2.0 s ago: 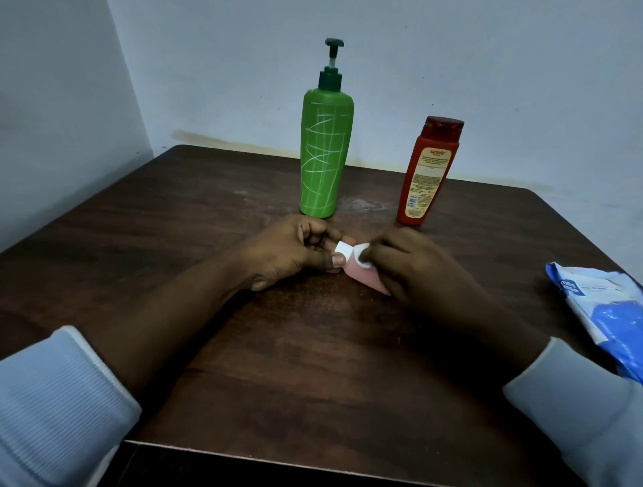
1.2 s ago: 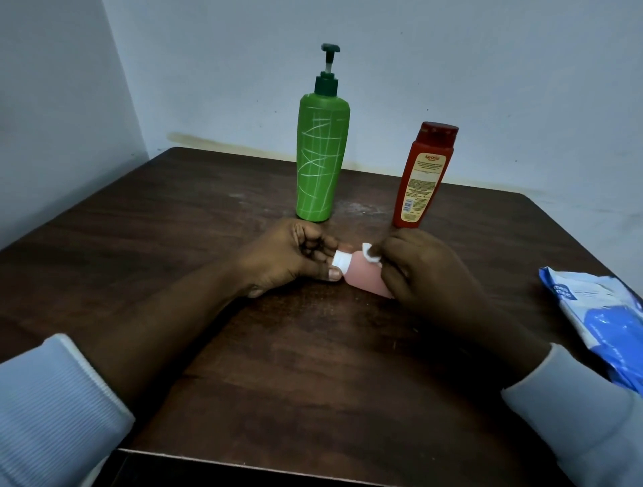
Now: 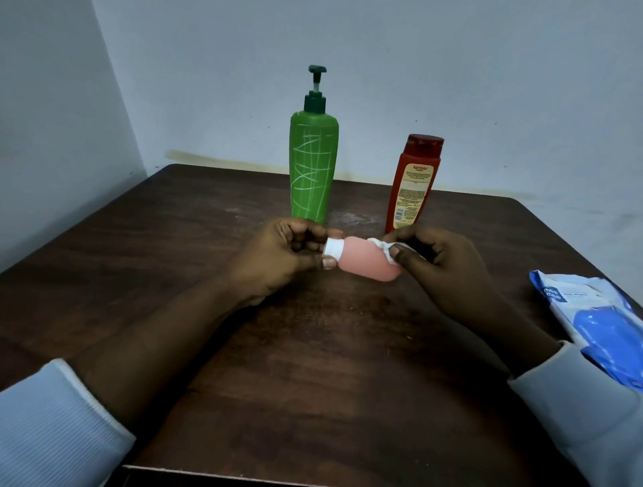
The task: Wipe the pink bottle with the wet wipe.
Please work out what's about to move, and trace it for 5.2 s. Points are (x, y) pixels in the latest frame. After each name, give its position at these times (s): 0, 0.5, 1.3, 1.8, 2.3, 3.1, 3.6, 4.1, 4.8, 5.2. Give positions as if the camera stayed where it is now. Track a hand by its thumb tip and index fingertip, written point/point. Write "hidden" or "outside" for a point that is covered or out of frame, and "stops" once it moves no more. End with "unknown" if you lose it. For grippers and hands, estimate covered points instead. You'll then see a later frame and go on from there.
small pink bottle with white cap: (364, 258) (370, 223) (351, 228) (364, 249) (369, 246) (352, 244) (354, 251) (348, 253) (341, 251) (354, 254)
white wet wipe: (388, 249) (406, 239) (374, 260) (372, 225) (385, 230) (336, 289) (350, 257) (369, 243) (341, 260) (382, 224)
left hand: (329, 267)/(336, 240) (336, 244)/(331, 221) (358, 264)/(351, 228) (357, 269)/(379, 260) (363, 271)/(383, 263) (325, 204)/(388, 245) (343, 226)/(372, 269) (341, 224)/(368, 255) (352, 223)/(377, 248) (349, 225)/(383, 259)
right hand: (395, 248)/(385, 237) (411, 230)/(411, 218) (377, 260)/(372, 251) (391, 246)/(374, 220) (400, 242)/(386, 214) (358, 296)/(338, 284) (370, 275)/(350, 254) (380, 261)/(367, 237) (355, 270)/(339, 253) (397, 248)/(388, 213)

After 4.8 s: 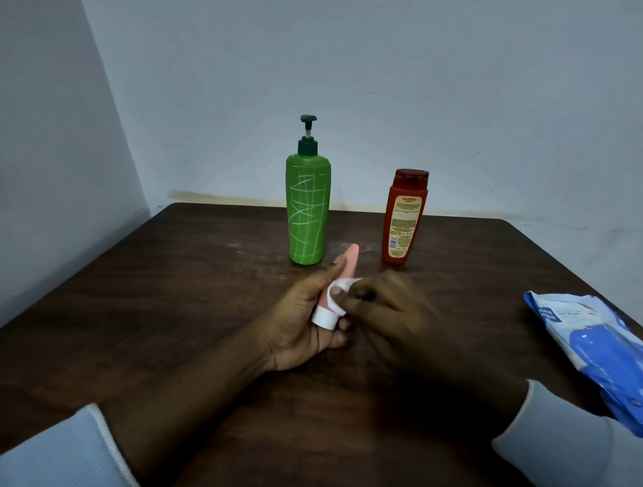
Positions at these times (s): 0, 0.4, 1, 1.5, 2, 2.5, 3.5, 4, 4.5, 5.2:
small pink bottle with white cap: (339, 284) (351, 286) (349, 289) (332, 275) (328, 268) (337, 268) (332, 261) (334, 265) (329, 259) (361, 246)
white wet wipe: (340, 293) (376, 256) (375, 258) (370, 265) (364, 281) (372, 270) (359, 318) (365, 272) (374, 274) (415, 269)
left hand: (348, 257)/(373, 280) (346, 259)/(379, 290) (341, 255)/(375, 281) (336, 254)/(347, 256) (332, 254)/(335, 256) (338, 260)/(334, 248) (329, 258)/(334, 241) (329, 260)/(345, 256) (327, 257)/(328, 233) (361, 250)/(357, 229)
right hand: (353, 303)/(337, 286) (392, 279)/(381, 247) (390, 280)/(378, 251) (387, 284)/(371, 261) (381, 297)/(365, 276) (389, 287)/(373, 269) (369, 301)/(355, 303) (378, 290)/(368, 268) (384, 278)/(375, 264) (419, 264)/(418, 254)

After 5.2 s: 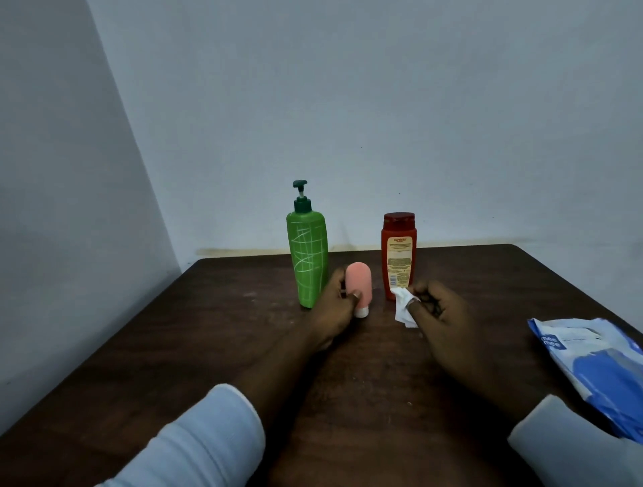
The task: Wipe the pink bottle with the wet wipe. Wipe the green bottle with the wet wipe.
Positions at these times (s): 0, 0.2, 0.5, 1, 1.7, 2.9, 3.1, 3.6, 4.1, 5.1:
small pink bottle with white cap: (359, 287) (359, 288) (359, 285) (359, 275) stops
green pump bottle: (307, 254) (307, 254) (307, 254) (307, 254) (307, 254) (306, 255) (293, 256) (311, 318) (363, 343) (361, 346)
white wet wipe: (405, 306) (407, 306) (405, 309) (400, 312) (412, 300) (415, 292) (419, 289) (419, 281) (356, 315) (347, 322)
left hand: (359, 291)/(355, 271) (368, 304)/(349, 276) (371, 310)/(352, 289) (370, 298)/(345, 284) (326, 272)/(327, 261) (286, 198)/(294, 207) (261, 207)/(276, 215) (248, 332)/(245, 308) (316, 371)/(307, 348) (317, 375)/(304, 356)
right hand: (410, 302)/(405, 292) (411, 302)/(406, 290) (410, 304)/(405, 291) (403, 307)/(401, 299) (416, 295)/(416, 286) (421, 291)/(416, 281) (424, 286)/(422, 279) (427, 282)/(422, 271) (378, 323)/(357, 304) (360, 345)/(347, 320)

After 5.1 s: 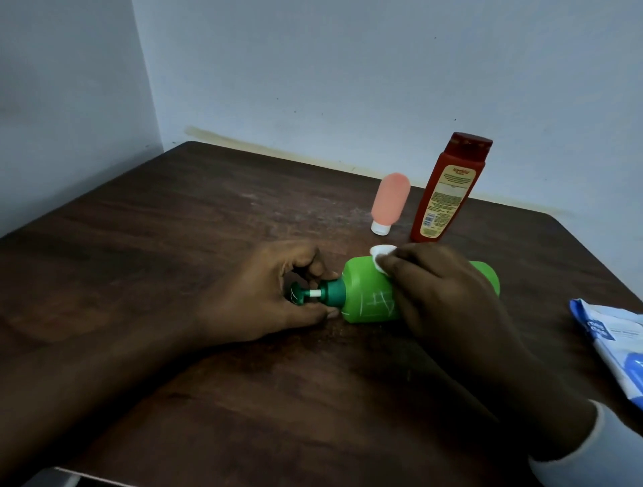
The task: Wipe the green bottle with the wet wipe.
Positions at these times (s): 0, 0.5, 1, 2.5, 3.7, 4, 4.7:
white wet wipe: (382, 256) (378, 252) (385, 256) (470, 256) (386, 245) (385, 246) (387, 238)
left hand: (333, 310)/(322, 285) (334, 300)/(320, 271) (329, 296)/(320, 270) (329, 300)/(317, 273) (328, 296)/(320, 269) (328, 295)/(320, 271) (335, 301)/(321, 283)
right hand: (393, 288)/(383, 254) (392, 283)/(384, 252) (401, 285)/(392, 254) (484, 268)/(473, 251) (404, 271)/(388, 250) (400, 271)/(386, 246) (412, 263)/(395, 233)

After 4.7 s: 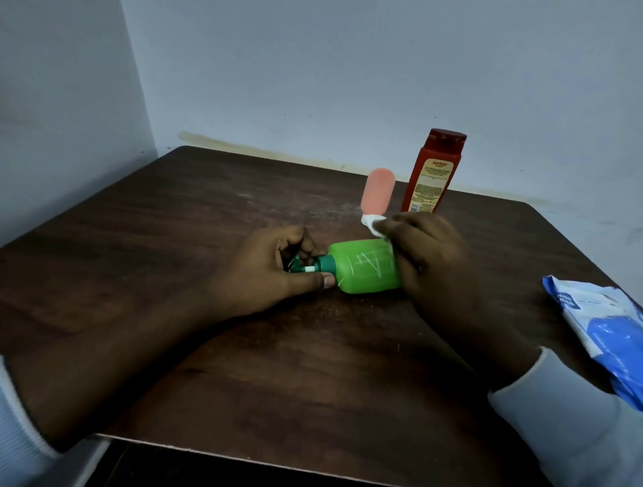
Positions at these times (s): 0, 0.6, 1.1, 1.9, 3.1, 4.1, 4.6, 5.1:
white wet wipe: (374, 224) (362, 260) (373, 250) (400, 242) (429, 247) (446, 239) (400, 247) (361, 257)
right hand: (397, 245)/(380, 219) (374, 278)/(361, 259) (382, 268)/(370, 248) (413, 264)/(401, 244) (441, 265)/(433, 254) (459, 250)/(448, 236) (417, 264)/(403, 254) (382, 275)/(365, 259)

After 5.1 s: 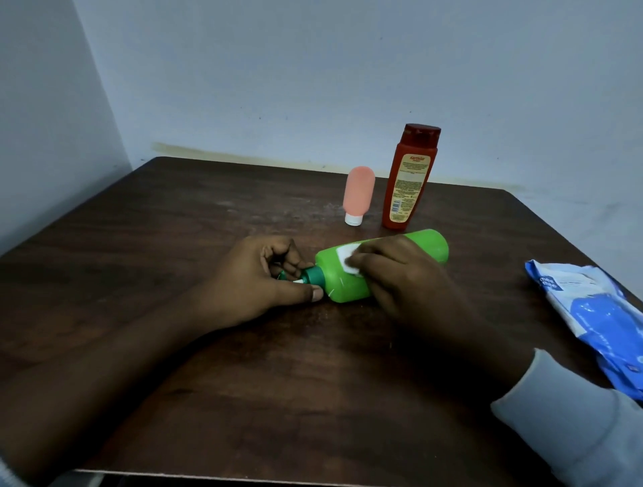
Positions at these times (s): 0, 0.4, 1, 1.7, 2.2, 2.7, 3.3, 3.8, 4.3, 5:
white wet wipe: (349, 257) (351, 280) (360, 283) (389, 256) (397, 257) (401, 265) (424, 241) (426, 234) (426, 232) (406, 233)
right hand: (371, 274)/(353, 259) (364, 293)/(352, 279) (375, 297)/(365, 283) (402, 271)/(394, 262) (407, 268)/(401, 265) (409, 271)/(404, 267) (434, 248)/(426, 242) (442, 240)/(433, 231) (439, 239)/(430, 229) (418, 243)/(403, 223)

